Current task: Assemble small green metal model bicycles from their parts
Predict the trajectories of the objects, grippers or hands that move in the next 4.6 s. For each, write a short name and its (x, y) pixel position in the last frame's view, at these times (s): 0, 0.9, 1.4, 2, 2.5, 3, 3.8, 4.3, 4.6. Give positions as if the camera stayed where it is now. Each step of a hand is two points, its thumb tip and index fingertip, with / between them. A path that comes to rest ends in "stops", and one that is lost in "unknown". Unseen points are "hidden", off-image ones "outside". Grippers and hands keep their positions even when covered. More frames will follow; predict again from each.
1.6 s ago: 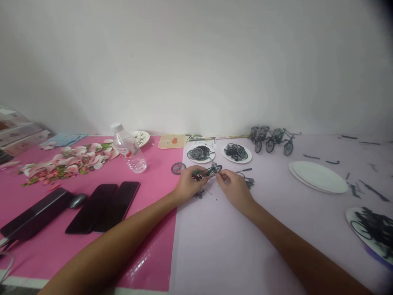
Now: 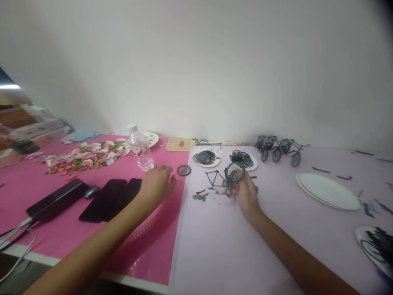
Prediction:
green model bicycle frame with one wheel: (225, 178) (222, 181) (219, 184) (212, 193) (209, 195) (209, 197) (209, 201) stops
left hand: (172, 176)/(170, 179) (140, 186)/(129, 182) (202, 181)/(201, 168) (213, 183)/(212, 177) (216, 186)/(213, 187) (216, 195)/(209, 191) (215, 201)/(204, 194) stops
right hand: (239, 170)/(233, 175) (235, 172)/(229, 176) (233, 174)/(227, 178) (220, 179)/(217, 182) (215, 183)/(216, 188) (213, 186)/(216, 194) (210, 191)/(218, 197) stops

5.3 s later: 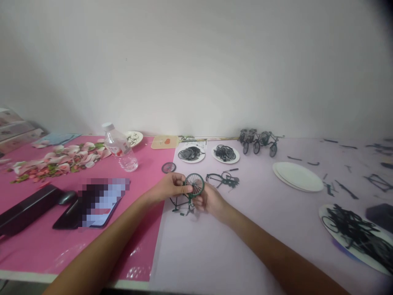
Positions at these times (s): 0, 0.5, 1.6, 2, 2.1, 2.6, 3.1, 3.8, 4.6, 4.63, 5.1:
right hand: (195, 180)/(195, 189) (193, 185)/(198, 192) (196, 180)/(196, 190) (192, 185)/(199, 191) (191, 187)/(199, 191) (196, 180)/(197, 191) (193, 185)/(198, 191) stops

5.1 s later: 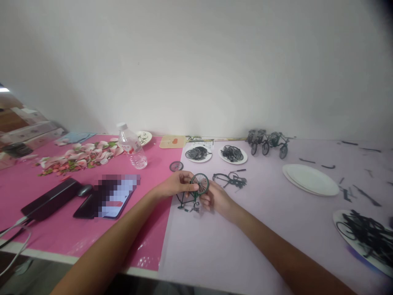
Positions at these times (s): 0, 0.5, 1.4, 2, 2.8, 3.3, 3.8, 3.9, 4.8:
green model bicycle frame with one wheel: (194, 192) (193, 192) (195, 192) (196, 188) (195, 177) (193, 184) (193, 184) (190, 183) (201, 191)
left hand: (199, 188)/(195, 186) (200, 187)/(198, 189) (203, 191)/(201, 188) (203, 185)/(199, 184) (199, 180)/(197, 180) (202, 182)/(199, 181) (201, 181)/(198, 181) (201, 181)/(198, 180) (209, 186)/(206, 185)
right hand: (201, 181)/(202, 187) (204, 176)/(201, 187) (205, 175)/(200, 186) (203, 176)/(205, 185) (184, 215)/(144, 205) unknown

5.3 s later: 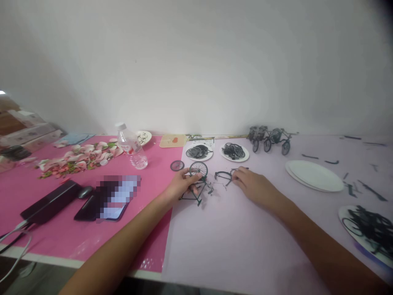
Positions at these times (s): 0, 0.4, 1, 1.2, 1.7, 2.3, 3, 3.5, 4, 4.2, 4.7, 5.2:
green model bicycle frame with one wheel: (196, 181) (192, 176) (192, 171) (196, 173) (196, 174) (207, 177) (212, 181) stops
left hand: (204, 173)/(200, 175) (198, 166)/(193, 169) (197, 167)/(191, 161) (200, 174)/(198, 167) (200, 174)/(199, 166) (210, 181)/(210, 173) (211, 185)/(213, 175) (211, 187)/(213, 176) (211, 186)/(213, 175) (211, 186)/(213, 175) (215, 188)/(213, 176) (214, 188)/(214, 176)
right hand: (235, 178)/(235, 183) (221, 185)/(223, 182) (223, 182)/(223, 185) (223, 182)/(223, 186) (227, 176)/(227, 181) (221, 183)/(219, 186) (220, 184)/(218, 187) (221, 184)/(220, 186) stops

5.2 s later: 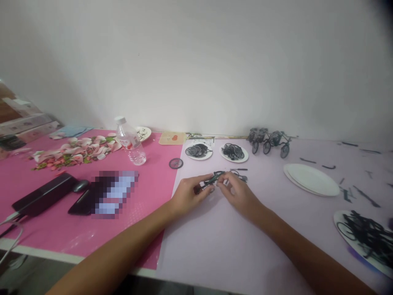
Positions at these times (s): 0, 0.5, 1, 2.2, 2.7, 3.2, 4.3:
green model bicycle frame with one wheel: (212, 179) (212, 179) (212, 180) (212, 179) (213, 180) (211, 183) (200, 177)
left hand: (213, 187)/(213, 175) (213, 187)/(213, 175) (214, 188)/(212, 175) (213, 186)/(217, 175) (213, 187)/(215, 176) (209, 189)/(212, 179) (201, 175)/(197, 166)
right hand: (220, 183)/(220, 185) (220, 184)/(219, 185) (219, 184)/(219, 185) (220, 184)/(220, 183) (220, 184)/(221, 184) (218, 187)/(219, 173) (229, 175)/(225, 173)

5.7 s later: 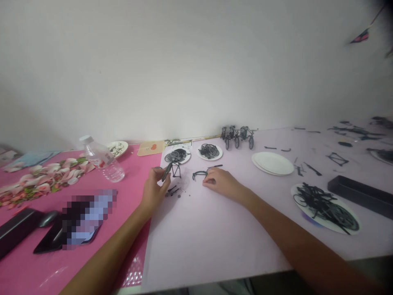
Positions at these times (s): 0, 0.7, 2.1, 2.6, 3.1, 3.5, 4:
green model bicycle frame with one wheel: (171, 171) (183, 180) (181, 180) (184, 179) (191, 176) (191, 179) (191, 179)
left hand: (170, 176)/(164, 174) (179, 190)/(182, 182) (185, 187)/(182, 185) (188, 185)/(184, 183) (194, 180)/(191, 178) (195, 183)/(193, 181) (196, 184)/(194, 181)

